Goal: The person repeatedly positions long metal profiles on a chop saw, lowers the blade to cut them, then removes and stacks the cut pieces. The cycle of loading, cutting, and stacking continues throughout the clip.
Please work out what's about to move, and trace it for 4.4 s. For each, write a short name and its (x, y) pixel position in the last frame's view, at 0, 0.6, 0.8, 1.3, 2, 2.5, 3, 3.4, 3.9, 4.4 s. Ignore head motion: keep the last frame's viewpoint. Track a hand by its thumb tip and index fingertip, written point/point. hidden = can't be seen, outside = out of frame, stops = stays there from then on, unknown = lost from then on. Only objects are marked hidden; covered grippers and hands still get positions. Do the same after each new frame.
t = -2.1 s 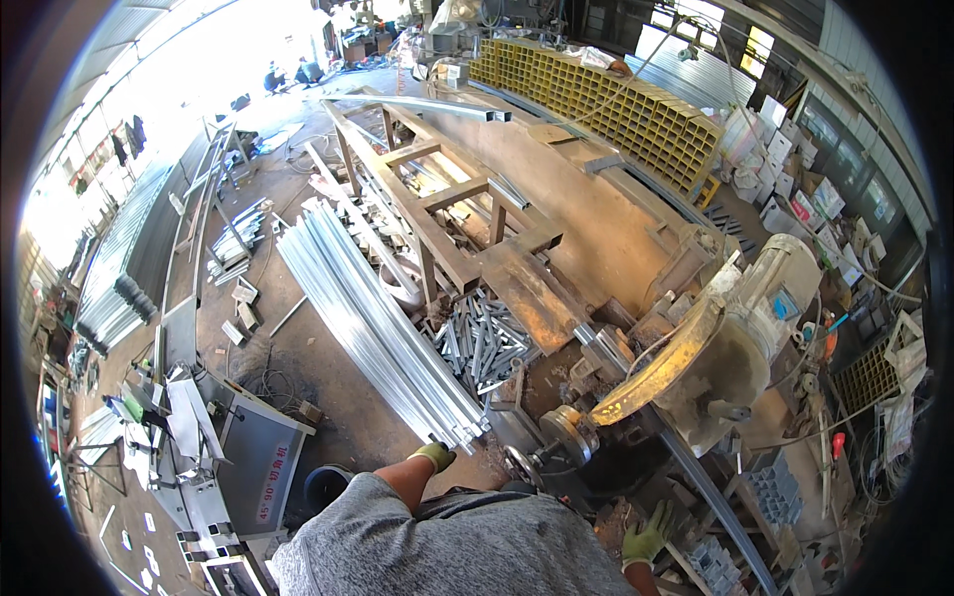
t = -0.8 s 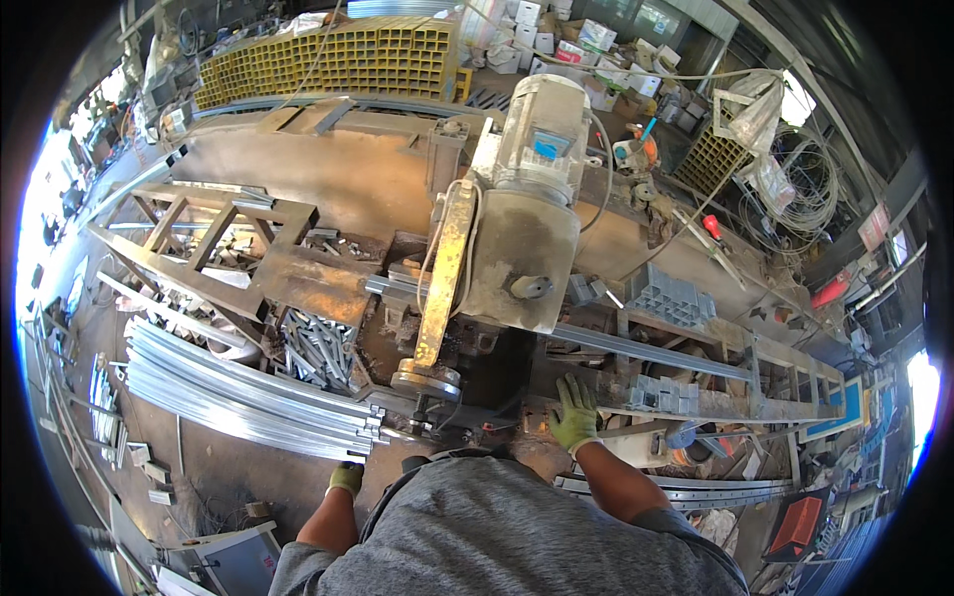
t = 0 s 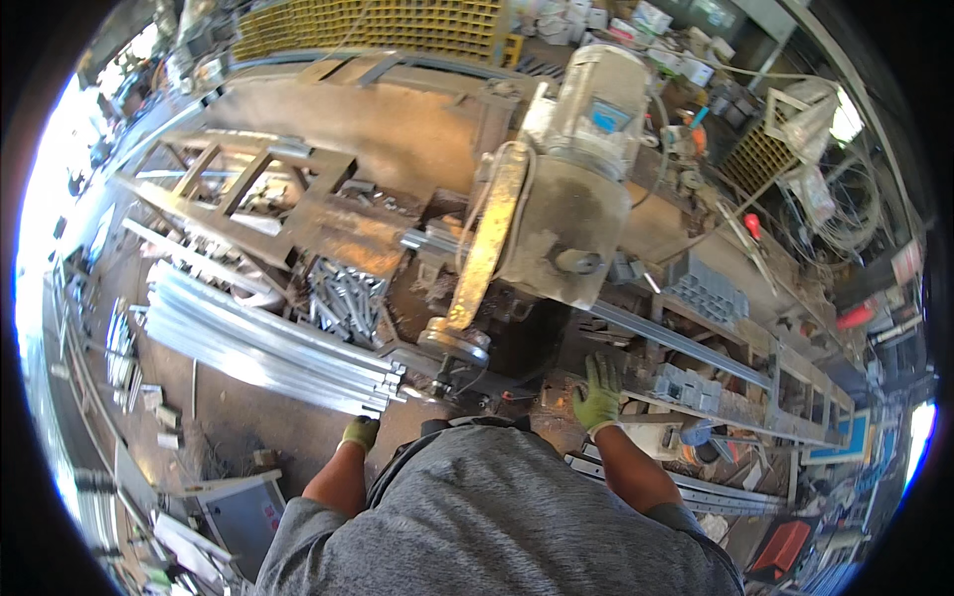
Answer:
left hand: (378, 419)/(374, 420) (383, 421)/(376, 423) (383, 422)/(377, 423) (385, 424)/(378, 424) (387, 423)/(381, 424) (392, 427)/(384, 427) (397, 413)/(386, 409) (419, 405)/(409, 375) (433, 409)/(439, 402) (384, 265)/(376, 234)

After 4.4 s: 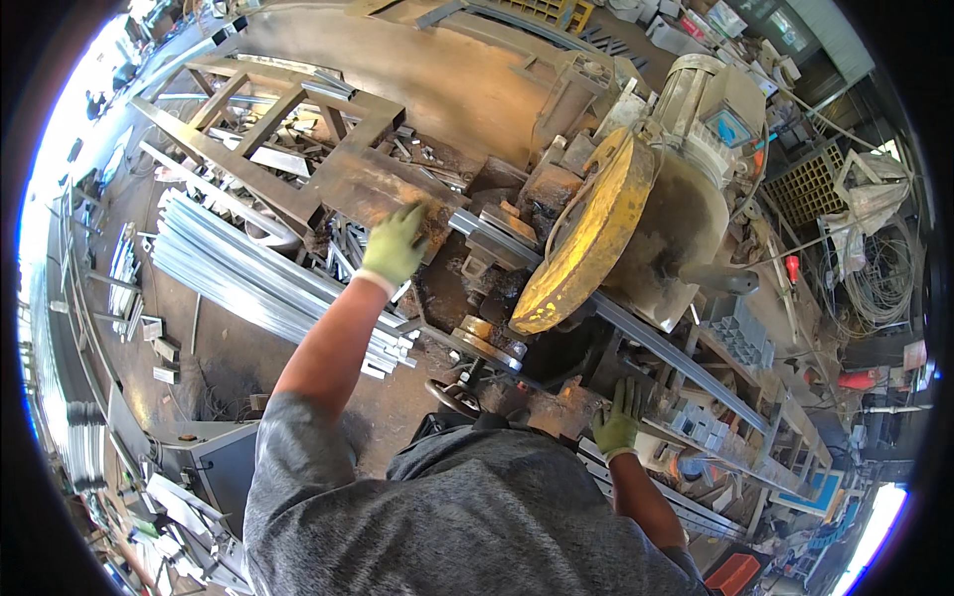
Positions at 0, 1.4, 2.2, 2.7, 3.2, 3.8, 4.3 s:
shorter galvanized square tubes (pair): (671, 355) (671, 355) (697, 378) (744, 396) (729, 556) outside outside
left hand: (423, 241)/(418, 204) (375, 359)/(379, 352) (626, 339)/(632, 322) (707, 380)/(711, 360) (710, 500)/(738, 476) (682, 494)/(705, 483) outside
right hand: (599, 411)/(622, 380) (589, 410)/(617, 379) (626, 459)/(628, 446) (641, 481)/(638, 474) (742, 526)/(742, 510) outside outside

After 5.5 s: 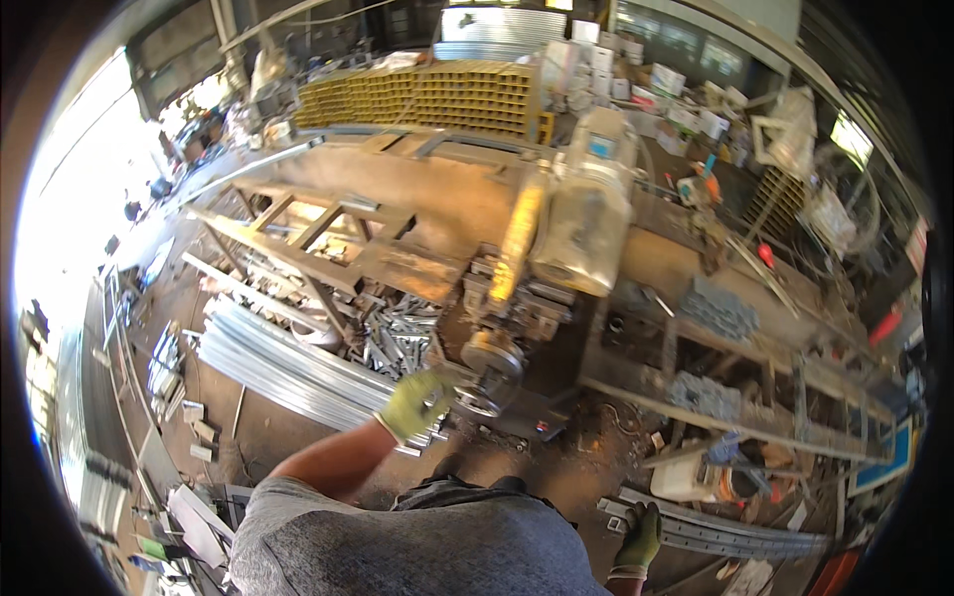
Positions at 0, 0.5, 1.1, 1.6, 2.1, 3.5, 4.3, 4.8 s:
long galvanized square tubes (pair): (238, 171) (242, 155) (263, 164) (273, 137) (267, 165) (360, 211) (362, 205) (375, 212)
left hand: (448, 396)/(459, 378) (318, 154)/(306, 127) (361, 187)/(364, 173) (369, 138)/(375, 127) (391, 223)/(393, 201) (405, 271)/(413, 254) (416, 273)/(421, 253) (429, 281)/(437, 256)
right hand: (655, 510)/(650, 501) (551, 447)/(559, 435) (550, 438)/(555, 432) (534, 407)/(538, 403) (525, 396)/(529, 394) (498, 505)/(509, 504) (502, 479)/(513, 480) (518, 453)/(526, 454)

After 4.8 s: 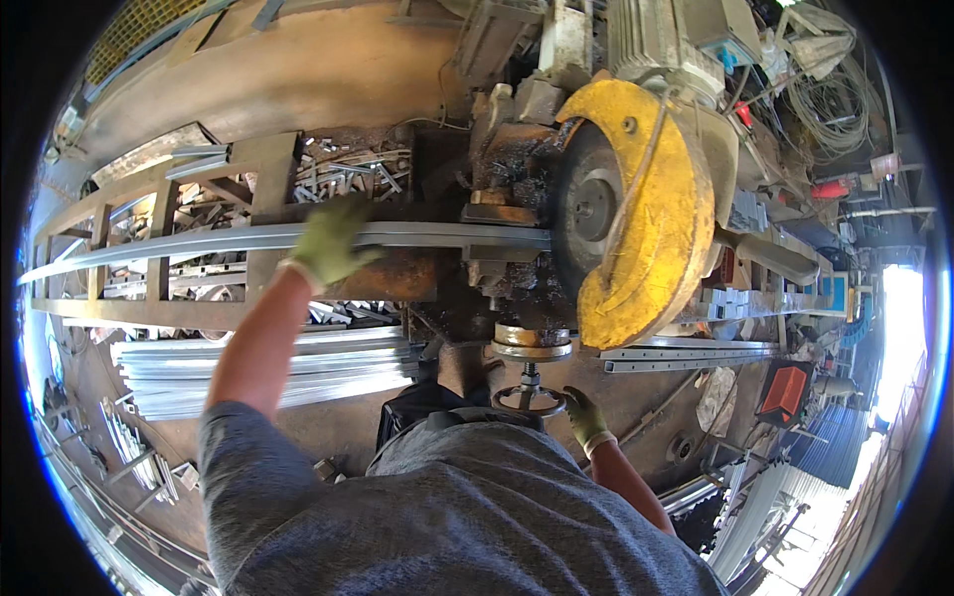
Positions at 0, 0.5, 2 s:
long galvanized square tubes (pair): (253, 237) (299, 231) (576, 232)
left hand: (380, 252)/(371, 201) (400, 248)/(404, 206) (621, 259)/(626, 229)
right hand: (563, 397)/(564, 388) (552, 434)/(554, 429) (636, 425)/(635, 422)

